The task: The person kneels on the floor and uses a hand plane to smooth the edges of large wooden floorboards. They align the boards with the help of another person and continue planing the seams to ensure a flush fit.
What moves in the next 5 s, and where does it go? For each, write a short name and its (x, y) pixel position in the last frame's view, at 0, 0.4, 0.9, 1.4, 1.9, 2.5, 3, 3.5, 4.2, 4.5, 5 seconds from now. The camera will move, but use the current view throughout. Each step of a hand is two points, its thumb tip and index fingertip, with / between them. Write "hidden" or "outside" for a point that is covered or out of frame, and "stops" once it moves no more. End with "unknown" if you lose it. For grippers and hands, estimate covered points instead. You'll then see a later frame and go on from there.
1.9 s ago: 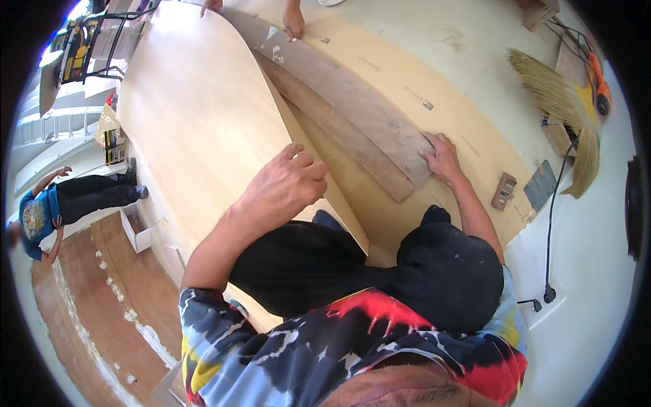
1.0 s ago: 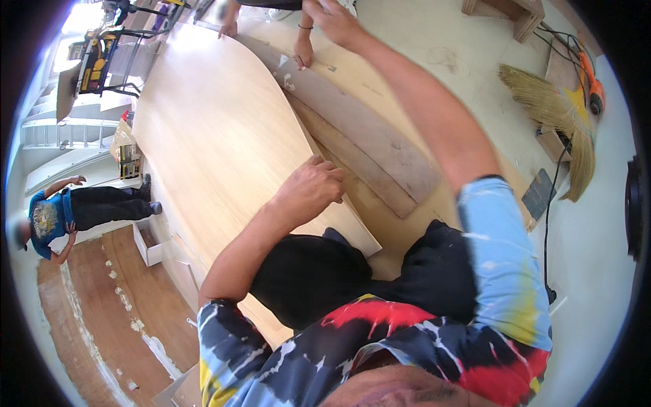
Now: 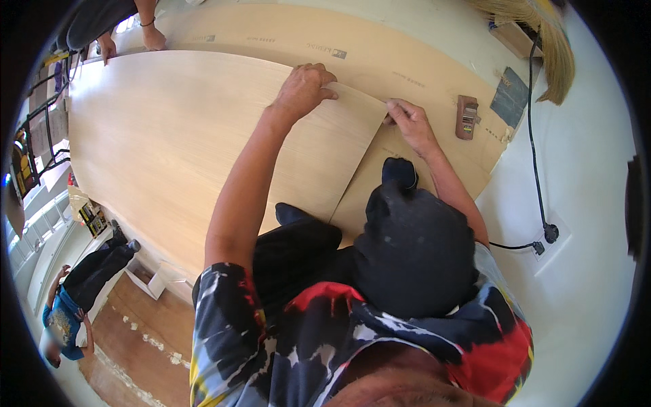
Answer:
large light wood veneer board: (198, 142) (193, 145) (178, 154) (189, 137) (203, 123) (218, 127) (217, 128) (211, 120) (206, 125) stops
left hand: (334, 96)/(333, 82) (339, 90)/(335, 78) (327, 111)/(324, 106) (310, 99)/(303, 80) (332, 167)/(307, 158) (335, 176)/(309, 168) (338, 185)/(316, 174) unknown
right hand: (389, 105)/(382, 105) (384, 106)/(385, 103) (377, 129)/(375, 126) (374, 117)/(373, 115) (388, 102)/(388, 104) (385, 110)/(383, 110) (380, 116)/(380, 115) (377, 117)/(378, 116) (377, 111)/(378, 110) (379, 115)/(381, 114) (378, 111)/(378, 109)

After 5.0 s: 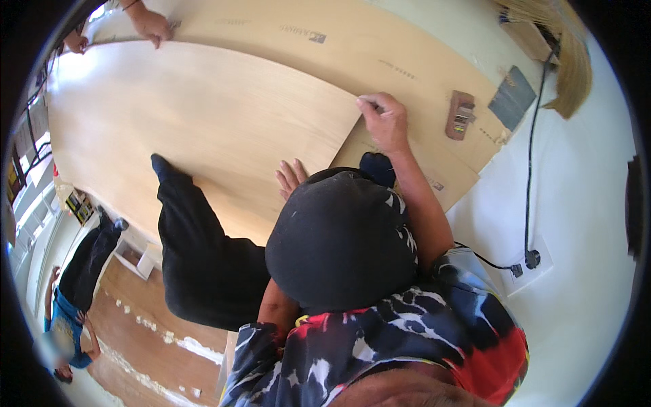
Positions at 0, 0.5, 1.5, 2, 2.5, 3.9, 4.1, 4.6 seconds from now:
large light wood veneer board: (178, 122) (184, 116) (193, 117) (195, 116) (172, 125) (185, 126) (185, 142) (198, 159)
left hand: (320, 179)/(297, 163) (314, 178)/(298, 162) (337, 99)/(341, 81) (334, 100)/(338, 87) (330, 172)/(305, 151) (326, 169)/(294, 158) (322, 173)/(295, 158) (313, 185)/(297, 165)
right hand: (360, 102)/(361, 99) (347, 129)/(349, 125) (362, 107)/(364, 102) (363, 110)/(366, 104) (356, 120)/(357, 114) (370, 104)/(371, 103) (368, 104)/(368, 102) (387, 92)/(387, 92)

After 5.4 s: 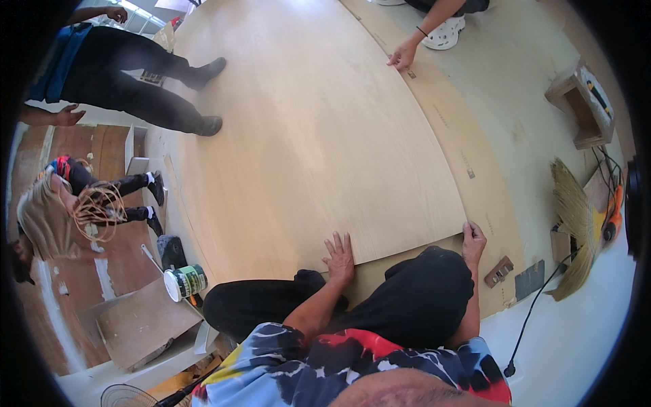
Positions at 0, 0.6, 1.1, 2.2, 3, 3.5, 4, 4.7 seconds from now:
large light wood veneer board: (310, 132) (301, 146) (301, 142) (306, 132) (319, 127) stops
left hand: (344, 259)/(345, 235) (344, 259)/(345, 235) (341, 258)/(340, 235) (332, 259)/(333, 235) (327, 259)/(327, 235) (330, 256)/(321, 232) (338, 259)/(323, 231) (326, 252)/(322, 229)
right hand: (466, 225)/(465, 223) (467, 226)/(466, 225) (468, 224)/(465, 224) (461, 228)/(461, 227) (457, 228)/(456, 226) stops

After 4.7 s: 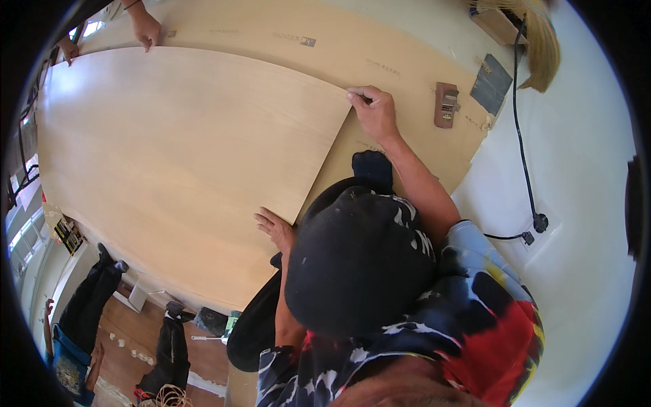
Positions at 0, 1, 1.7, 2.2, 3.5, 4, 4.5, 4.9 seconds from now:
large light wood veneer board: (168, 153) (171, 152) (169, 152) (164, 152) (201, 182) (179, 160) (187, 153) (190, 154)
small wooden hand plane: (446, 105) (446, 105) (446, 105) (446, 105) (414, 85) (392, 95) (370, 86) (373, 101)
left hand: (283, 223)/(259, 213) (293, 217)/(255, 209) (288, 95)/(296, 80) (290, 95)/(296, 79) (317, 82)/(254, 69) (317, 110)/(255, 89) (331, 119)/(261, 96) (342, 118)/(273, 94)
right hand: (349, 101)/(348, 97) (345, 100)/(347, 97) (345, 112)/(350, 103) (392, 111)/(405, 96) (414, 94)/(413, 76) (403, 105)/(386, 79) (369, 95)/(363, 78) (371, 110)/(369, 96)

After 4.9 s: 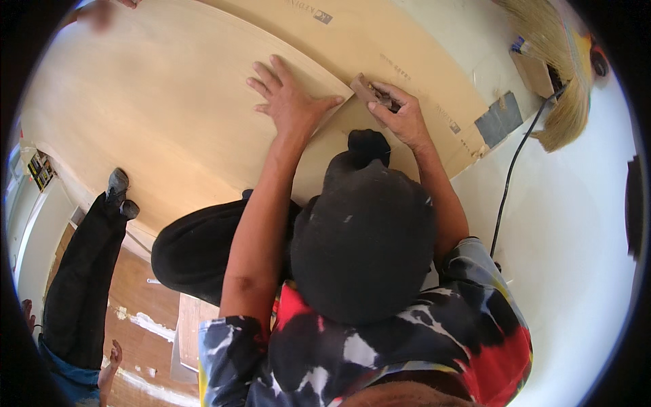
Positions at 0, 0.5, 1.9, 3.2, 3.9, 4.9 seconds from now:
large light wood veneer board: (168, 102) (176, 111) (182, 113) (180, 114) (173, 109) (171, 106)
small wooden hand plane: (374, 95) (370, 91) (364, 84) (323, 42) (331, 47) (363, 85)
left hand: (336, 100)/(270, 58) (347, 91)/(273, 62) (346, 94)/(274, 61) (347, 96)/(278, 60) (345, 96)/(274, 61) (342, 98)/(274, 63)
right hand: (369, 102)/(372, 85) (362, 93)/(368, 77) (351, 80)/(356, 68) (316, 53)/(321, 40) (322, 56)/(327, 42) (349, 88)/(353, 72)

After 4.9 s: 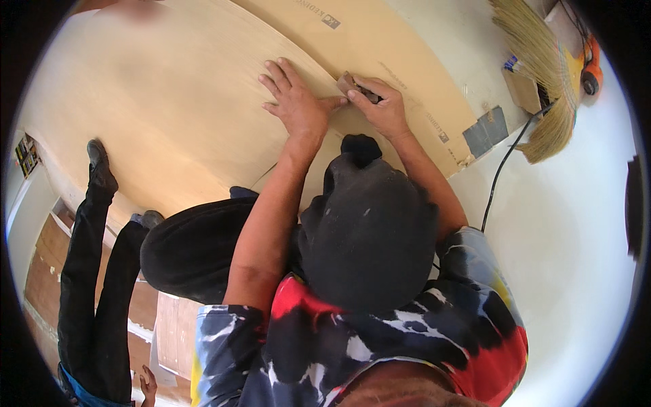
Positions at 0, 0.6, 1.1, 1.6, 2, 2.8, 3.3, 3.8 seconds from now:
large light wood veneer board: (168, 97) (159, 91) (165, 99) (176, 95) (165, 101) (153, 99) (149, 107) (155, 106)
small wooden hand plane: (359, 90) (307, 0) (358, 94) (350, 82) (283, 26) (401, 83) (379, 83) (446, 100)
left hand: (338, 101)/(276, 61) (340, 100)/(277, 59) (334, 104)/(276, 61) (339, 108)/(281, 66) (337, 105)/(277, 64) (336, 96)/(344, 91) (358, 73)/(360, 69) (335, 74)/(356, 87)
right hand: (346, 92)/(351, 77) outside (349, 97)/(355, 82) (342, 88)/(347, 73) (265, 24)/(279, 17) (417, 86)/(396, 75) (371, 96)/(383, 79) (441, 91)/(441, 87)

